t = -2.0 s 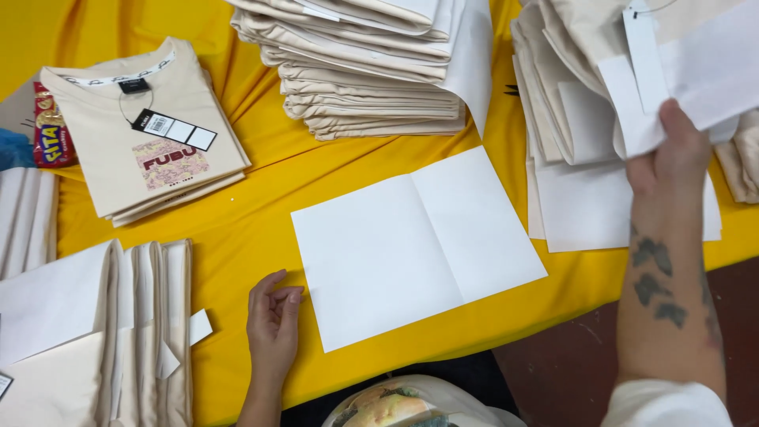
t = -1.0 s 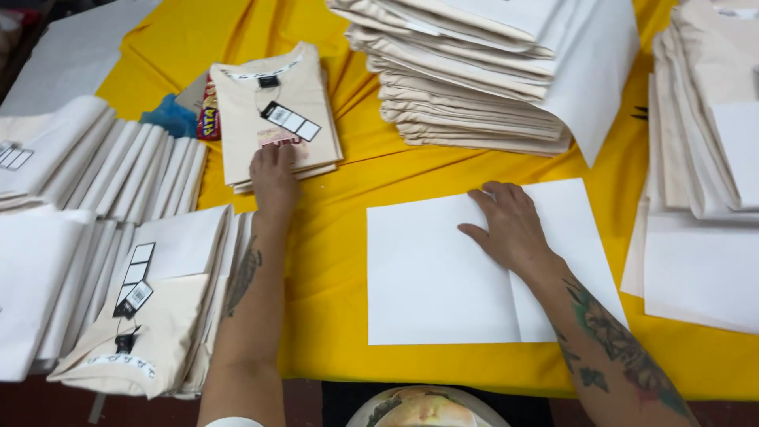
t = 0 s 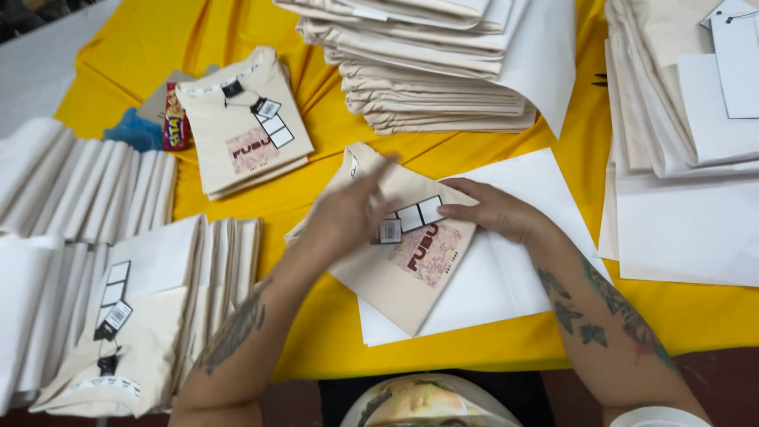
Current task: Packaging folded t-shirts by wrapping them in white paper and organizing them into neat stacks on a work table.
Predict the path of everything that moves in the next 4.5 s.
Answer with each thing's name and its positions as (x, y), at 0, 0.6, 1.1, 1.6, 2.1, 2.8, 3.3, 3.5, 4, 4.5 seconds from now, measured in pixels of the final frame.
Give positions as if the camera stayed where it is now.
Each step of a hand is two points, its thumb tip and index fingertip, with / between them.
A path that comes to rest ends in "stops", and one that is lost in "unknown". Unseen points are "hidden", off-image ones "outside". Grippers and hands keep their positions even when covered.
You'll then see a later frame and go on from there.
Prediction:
folded cream FUBU t-shirt: (385, 237) (402, 249) (396, 255) (403, 253) (406, 247) (396, 257) (399, 261) (399, 259) (478, 264) outside
white paper sheet: (498, 259) (498, 259) (518, 231) (521, 232) (523, 219) (460, 252) (454, 251) (456, 251) (561, 294) outside
left hand: (394, 202)/(391, 159) (327, 243)/(319, 225) (327, 254)/(325, 239) (328, 251)/(327, 238) (412, 268)/(399, 222) (388, 236)/(380, 216) (352, 251)/(340, 232) (347, 252)/(336, 234) (327, 253)/(321, 236) (344, 256)/(342, 241)
right hand: (439, 206)/(445, 184) (513, 158)/(523, 140) (531, 181)/(535, 167) (528, 183)/(529, 181) (524, 154)/(523, 140) (473, 221)/(467, 197) (450, 224)/(443, 203) (451, 241)/(438, 217) (569, 283)/(566, 274) outside

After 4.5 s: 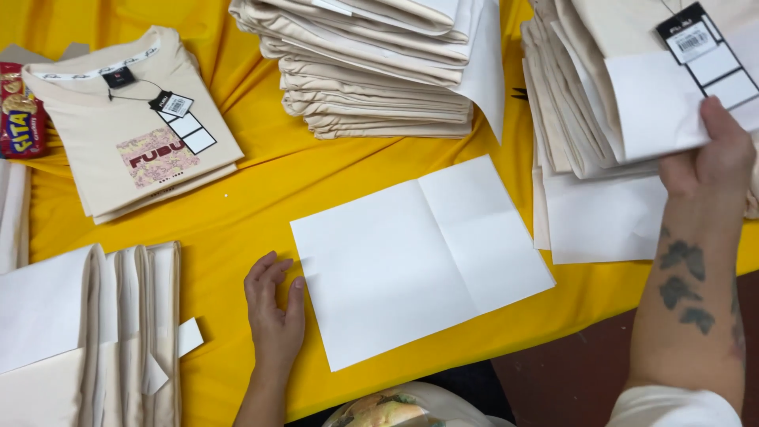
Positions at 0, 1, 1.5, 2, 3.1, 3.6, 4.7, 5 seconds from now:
folded cream FUBU t-shirt: (676, 47) (637, 52) stops
folded cream FUBU t-shirt: (134, 123) (134, 123) (141, 119) (226, 170) (347, 269) (352, 276) stops
white paper sheet: (421, 261) (421, 261) (421, 261) (421, 261) (476, 247) (478, 238) (469, 236) (468, 235)
left hand: (297, 282)/(292, 265) (238, 219)/(230, 201) (168, 177)/(166, 163) (268, 200)/(266, 197) (277, 262)/(270, 241) (277, 263)/(273, 242) (271, 278)/(266, 260) (273, 278)/(268, 260)
right hand: (705, 101)/(691, 81) (376, 226)/(372, 199) (376, 223)/(370, 201) (363, 236)/(357, 195) (463, 197)/(466, 169) (469, 189)/(467, 182) (466, 183)/(473, 171) (470, 180)/(474, 164)

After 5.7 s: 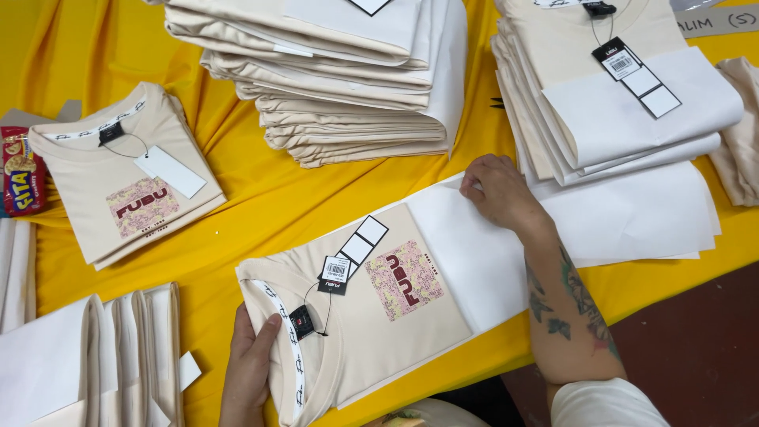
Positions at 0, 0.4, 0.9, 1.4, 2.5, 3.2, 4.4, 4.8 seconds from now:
folded cream FUBU t-shirt: (353, 308) (356, 309) (351, 305) (351, 314) (350, 330) (642, 32) (557, 99) (557, 99)
white paper sheet: (468, 251) (472, 254) (440, 271) (406, 281) (403, 278) (697, 58) (553, 115) hidden
left hand: (274, 314)/(268, 298) (275, 316)/(270, 299) (276, 315)/(269, 296) (276, 318)/(253, 296) (242, 280)/(208, 264) (215, 291)/(190, 279) (170, 223)/(167, 202) (155, 225)/(148, 206)
right hand: (469, 187)/(468, 193) (456, 192)/(452, 182) (437, 209)/(423, 205) (391, 259)/(381, 217) (404, 269)/(386, 251) (670, 85)/(705, 58) (369, 262)/(358, 229) (370, 258)/(361, 225)

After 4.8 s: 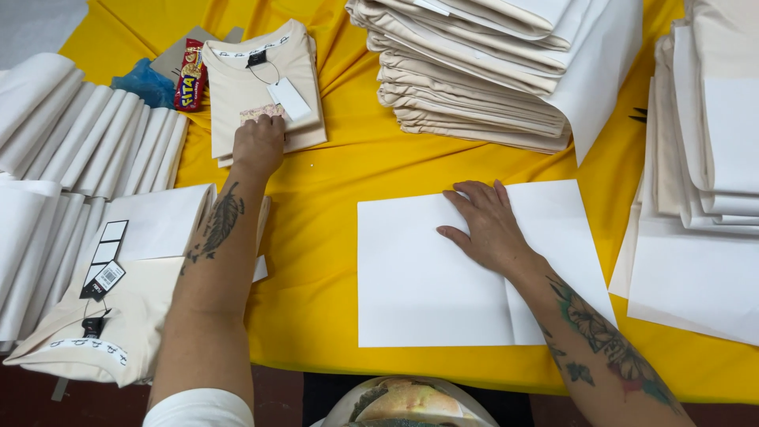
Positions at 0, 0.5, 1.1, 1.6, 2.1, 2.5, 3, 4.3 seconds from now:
folded cream FUBU t-shirt: (263, 89) (406, 219) (417, 239) (407, 269) (415, 265) (417, 263) (423, 259) (408, 263)
white paper sheet: (480, 267) (480, 267) (480, 267) (540, 260) (546, 257) (550, 256) (557, 256) (491, 287)
left hand: (274, 143)/(274, 126) (431, 220)/(451, 192) (344, 223)/(339, 203) (333, 269)/(334, 256) (343, 265)/(343, 253) (340, 260)/(315, 227) (445, 263)/(456, 228) (456, 241)/(463, 234)
right hand: (445, 228)/(447, 195) (458, 204)/(453, 183) (529, 187)/(531, 165) (553, 214)/(561, 191) (558, 211)/(557, 215) (558, 206)/(558, 208) (564, 193)/(538, 196) (463, 265)/(468, 235)

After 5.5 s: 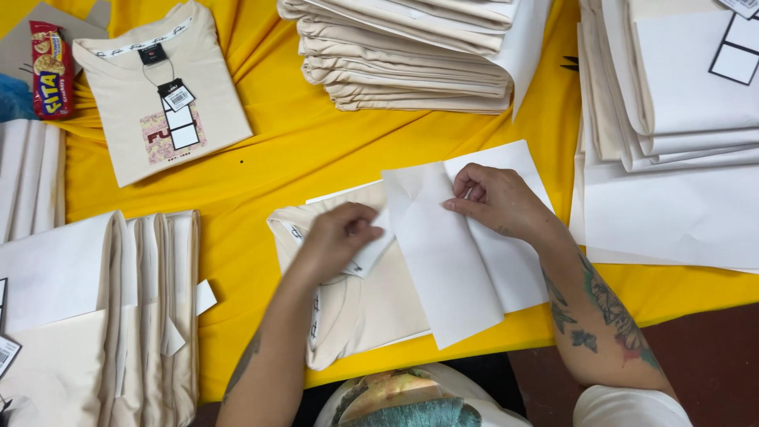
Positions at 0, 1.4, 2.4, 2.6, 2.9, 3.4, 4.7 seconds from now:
folded cream FUBU t-shirt: (377, 263) (377, 290) outside (729, 78) stops
folded cream FUBU t-shirt: (164, 94) (164, 94) (164, 94) (164, 94) (169, 97) (236, 136) (376, 283)
white paper sheet: (442, 255) (439, 283) outside (741, 232) stops
white paper sheet: (512, 166) (512, 166) (512, 166) (512, 166) (512, 166) (512, 166) (502, 242)
left hand: (374, 231)/(372, 217) (299, 261)/(289, 237) (297, 234)/(287, 213) (260, 181)/(251, 152) (208, 155)/(200, 125) (291, 159)/(291, 155) (298, 311)/(289, 298)
right hand: (455, 209)/(460, 198) (446, 257)/(430, 240) outside (665, 148)/(696, 134) (414, 221)/(410, 195) (426, 204)/(420, 177) (519, 194)/(525, 188)

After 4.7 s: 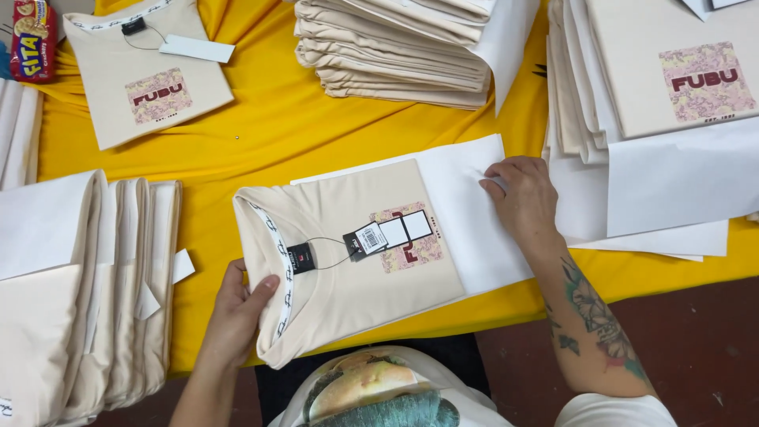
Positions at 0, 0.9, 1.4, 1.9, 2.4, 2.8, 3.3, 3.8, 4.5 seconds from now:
folded cream FUBU t-shirt: (350, 255) (360, 249) (354, 251) (357, 250) (375, 251) (690, 76) (697, 3) (700, 26) (700, 26)
white paper sheet: (468, 219) (436, 226) (421, 234) (423, 233) (432, 240) outside (749, 58) (698, 185) (698, 185)
left hand: (272, 277)/(263, 266) (286, 271)/(270, 252) (370, 249)/(370, 224) (312, 216)/(305, 189) (253, 220)/(261, 199) (267, 225)/(267, 211) (281, 218)/(278, 202) (192, 124)/(185, 103) (171, 114)/(175, 101)
right hand: (486, 180)/(492, 176) (475, 184)/(466, 143) (459, 211)/(453, 189) (431, 216)/(421, 206) (441, 233)/(428, 220) (743, 166)/(758, 118) outside (369, 193)/(369, 158) (377, 183)/(372, 160)

